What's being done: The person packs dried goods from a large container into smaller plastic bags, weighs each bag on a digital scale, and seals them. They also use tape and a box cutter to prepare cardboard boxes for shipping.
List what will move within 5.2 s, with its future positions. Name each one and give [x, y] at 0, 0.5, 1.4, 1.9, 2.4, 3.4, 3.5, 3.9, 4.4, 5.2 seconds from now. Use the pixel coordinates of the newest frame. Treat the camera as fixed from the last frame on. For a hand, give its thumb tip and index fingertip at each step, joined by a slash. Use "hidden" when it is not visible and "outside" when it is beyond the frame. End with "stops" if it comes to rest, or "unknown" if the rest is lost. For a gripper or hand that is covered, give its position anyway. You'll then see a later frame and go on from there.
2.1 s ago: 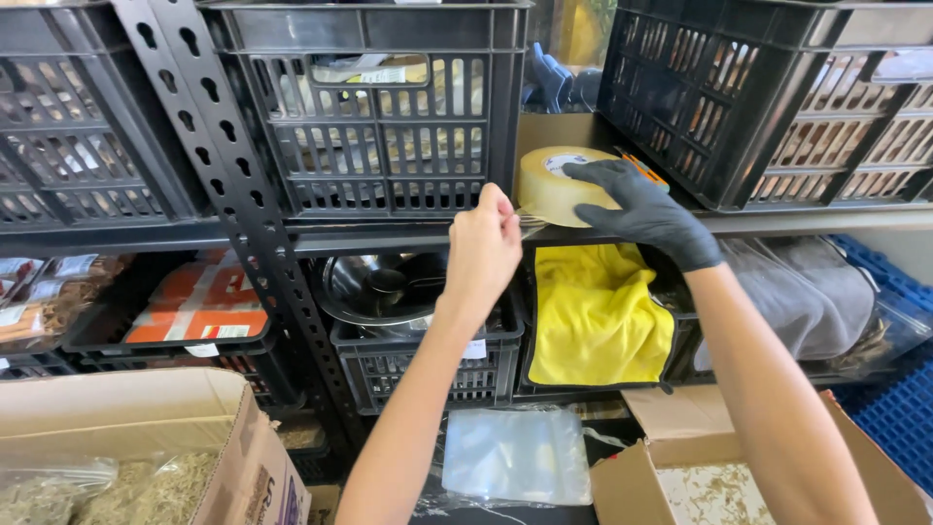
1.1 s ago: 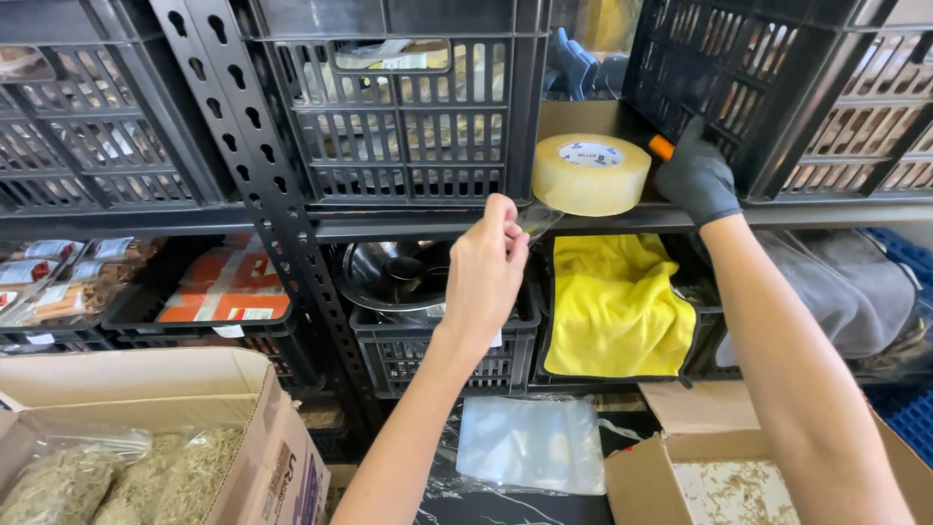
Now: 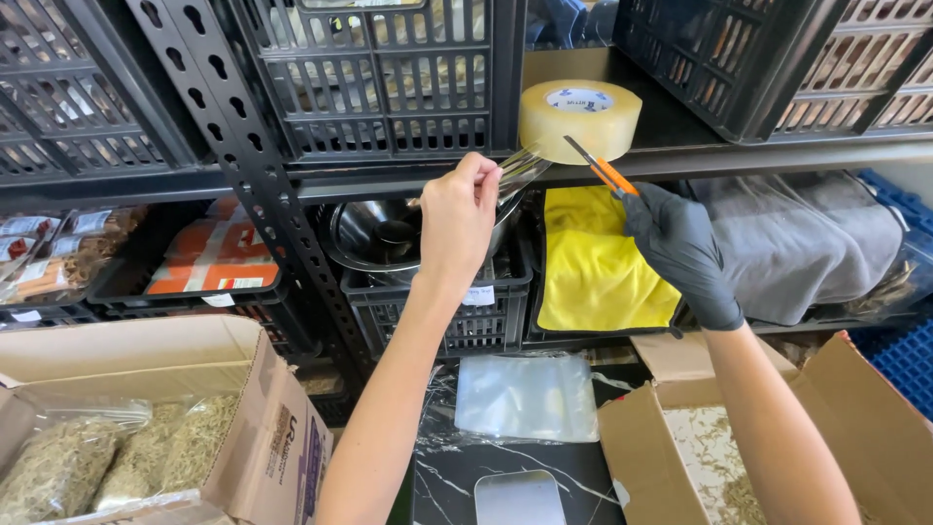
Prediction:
orange-handled scissors: [608, 175] [581, 220] hidden hidden hidden hidden hidden hidden hidden hidden
strip of clear tape: [518, 169] [504, 161] outside outside [6, 359] outside outside [90, 334] [105, 336] [69, 351]
cardboard box with purple print: [163, 435] [163, 435] [163, 435] [163, 435] [163, 451] [74, 479] [89, 475] [111, 478] [59, 493] [115, 482]
left hand: [497, 171]/[499, 182] [480, 163]/[479, 172] outside outside [29, 359]/[46, 360] [6, 334]/[7, 347] [22, 319]/[18, 332] [82, 340]/[78, 334] [93, 345]/[97, 335] [82, 352]/[97, 341]
right hand: [620, 199]/[622, 199] [602, 234]/[604, 226] [375, 134]/[365, 137] outside outside outside [21, 359]/outside [59, 340]/[33, 291] [3, 370]/outside [37, 380]/[57, 362]

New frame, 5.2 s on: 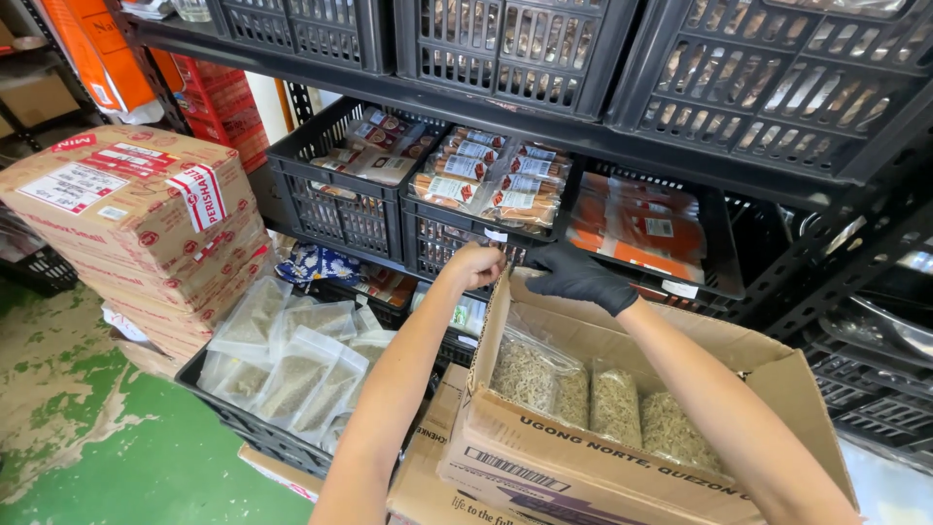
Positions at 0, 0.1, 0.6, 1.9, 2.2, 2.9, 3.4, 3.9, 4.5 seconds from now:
strip of clear tape: [513, 265] [512, 265] [493, 275] [503, 276] [492, 270] [513, 257] [508, 268] stops
cardboard box with purple print: [627, 413] [625, 412] [622, 414] [571, 385] [551, 373] [570, 370] [578, 381] [606, 386] [621, 399]
left hand: [504, 267]/[500, 260] [503, 269]/[498, 262] [487, 272]/[485, 273] [503, 281]/[502, 278] [482, 271]/[481, 266] [518, 259]/[517, 259] [506, 267]/[500, 265] [511, 270]/[494, 264] [504, 291]/[494, 294]
right hand: [521, 286]/[527, 275] [522, 287]/[521, 260] [518, 283]/[507, 276] [539, 268]/[508, 261] [534, 269]/[504, 260] [515, 266]/[498, 224] [520, 267]/[503, 253] stops

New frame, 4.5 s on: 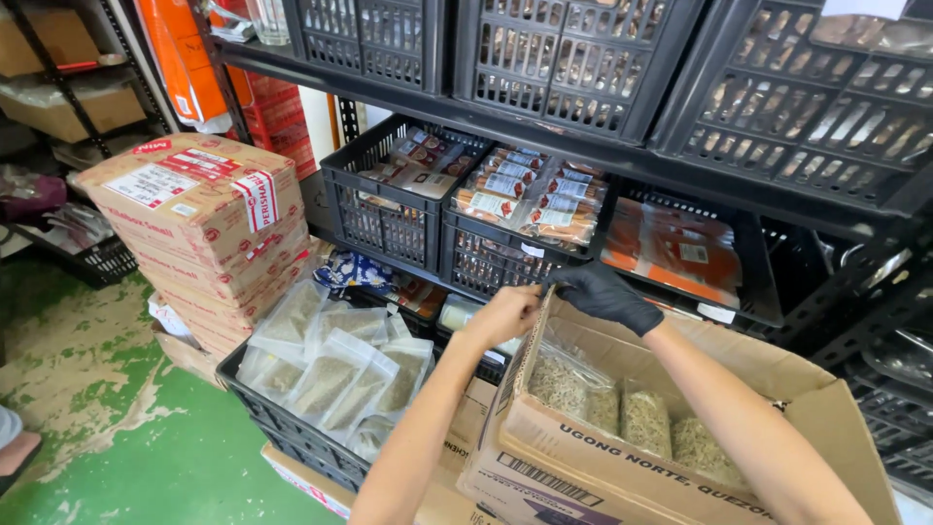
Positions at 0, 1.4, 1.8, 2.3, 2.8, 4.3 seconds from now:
cardboard box with purple print: [663, 435] [647, 439] [640, 434] outside stops
left hand: [542, 317]/[531, 319] [530, 307]/[528, 290] [571, 303]/[560, 259] outside outside outside
right hand: [559, 294]/[542, 277] [550, 308]/[541, 286] [694, 310]/[685, 286] outside outside outside

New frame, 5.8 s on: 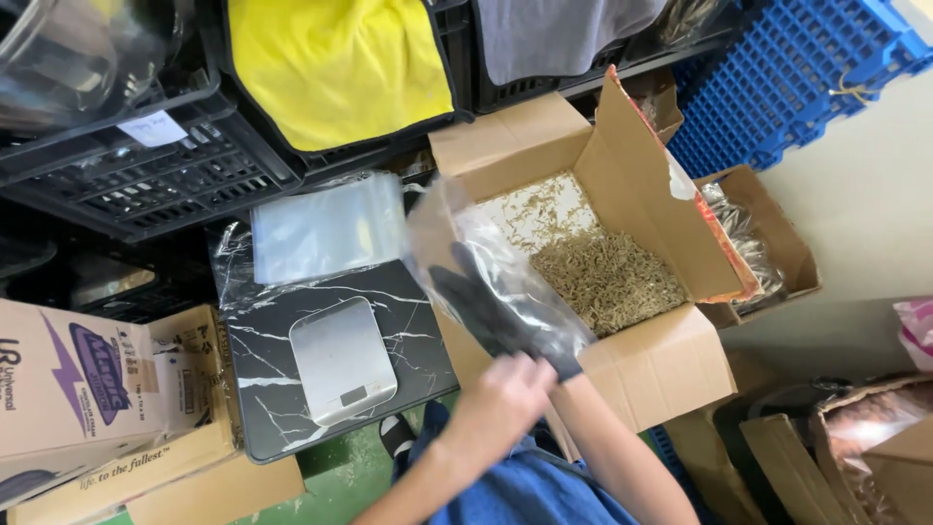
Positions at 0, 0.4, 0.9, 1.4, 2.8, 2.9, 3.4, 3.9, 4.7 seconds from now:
clear plastic bag: [493, 277] [492, 333] [512, 378] [517, 344] [477, 190] [474, 193] [473, 208] [481, 210] [483, 215]
left hand: [528, 381]/[530, 375] [410, 295]/[403, 260] [428, 307]/[440, 298] [416, 302]/[418, 313] [501, 224]/[446, 139] [496, 235]/[443, 148] [496, 247]/[453, 167] [499, 251]/[464, 169] [501, 256]/[469, 175]
right hand: [503, 301]/[487, 266] [507, 320]/[481, 289] [497, 345]/[462, 319] [517, 372]/[489, 308] [566, 270]/[597, 239] [549, 292]/[585, 235] [575, 283]/[583, 243] [590, 347]/[553, 294] [578, 337]/[541, 295]

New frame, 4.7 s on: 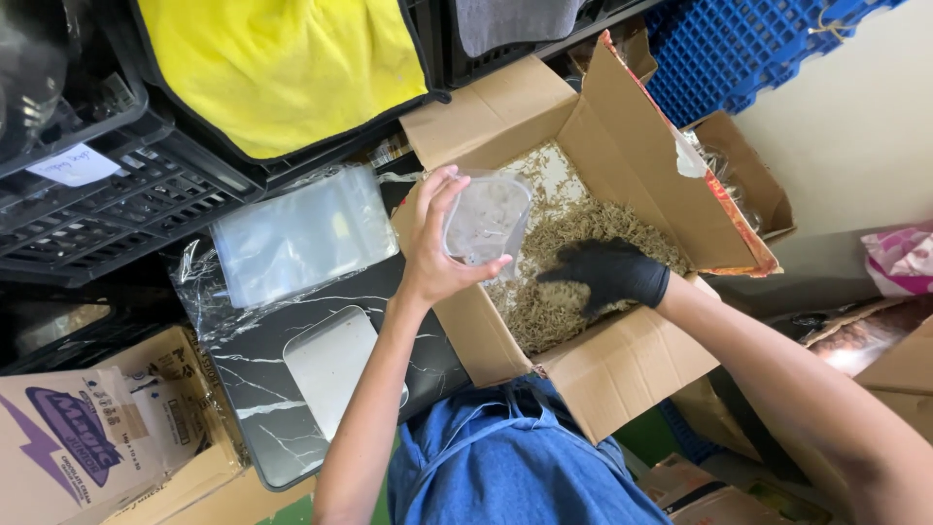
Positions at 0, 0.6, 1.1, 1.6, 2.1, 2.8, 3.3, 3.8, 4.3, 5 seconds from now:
clear plastic bag: [485, 220] [492, 222] [499, 224] [493, 208] [539, 208] [569, 224] [570, 228] [548, 224] [546, 221] [532, 217]
handful of dried shreds: hidden hidden hidden [574, 241] [653, 198] [607, 201] [585, 210] [582, 202] [562, 195] [543, 192]
left hand: [509, 260]/[465, 178] [516, 269]/[485, 192] [523, 271]/[481, 214] [518, 259]/[474, 195] [546, 261]/[528, 194] [566, 263]/[557, 202] [571, 264]/[564, 205] [552, 255]/[537, 198] [555, 260]/[533, 202] [543, 250]/[525, 200]
right hand: [583, 319]/[540, 279] [589, 326]/[517, 293] [578, 320]/[533, 301] [582, 272]/[583, 214] [627, 260]/[649, 179] [605, 240]/[607, 148] [585, 235]/[568, 207] [607, 255]/[645, 148] [576, 221]/[564, 192] [543, 205]/[538, 190]

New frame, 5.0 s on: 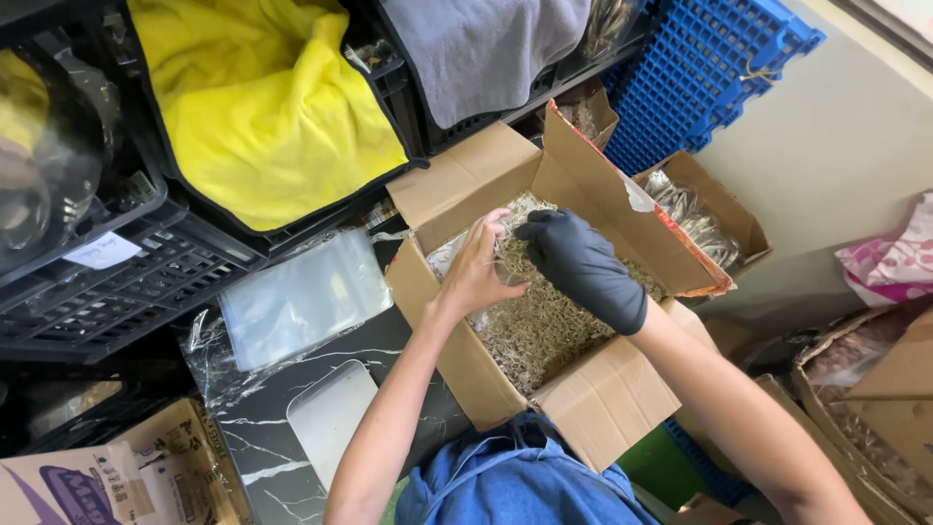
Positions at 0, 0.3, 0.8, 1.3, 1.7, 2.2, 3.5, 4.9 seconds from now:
clear plastic bag: [513, 260] [509, 257] [505, 267] [509, 258] [514, 259] [500, 265] [466, 260] [510, 266]
handful of dried shreds: [520, 236] [517, 241] [508, 258] [515, 249] [517, 247] [500, 269] [463, 271] hidden
left hand: [527, 288]/[504, 244] [522, 284]/[498, 241] [518, 290]/[495, 248] [520, 290]/[500, 235] [527, 292]/[514, 233] [522, 304]/[502, 219] [436, 260]/[434, 284] [503, 255]/[489, 275]
right hand: [522, 248]/[516, 235] [524, 254]/[522, 217] [516, 258]/[503, 239] [546, 230]/[538, 210] [526, 262]/[513, 251] [502, 266]/[491, 259] [498, 309]/[505, 286] [531, 273]/[497, 217]

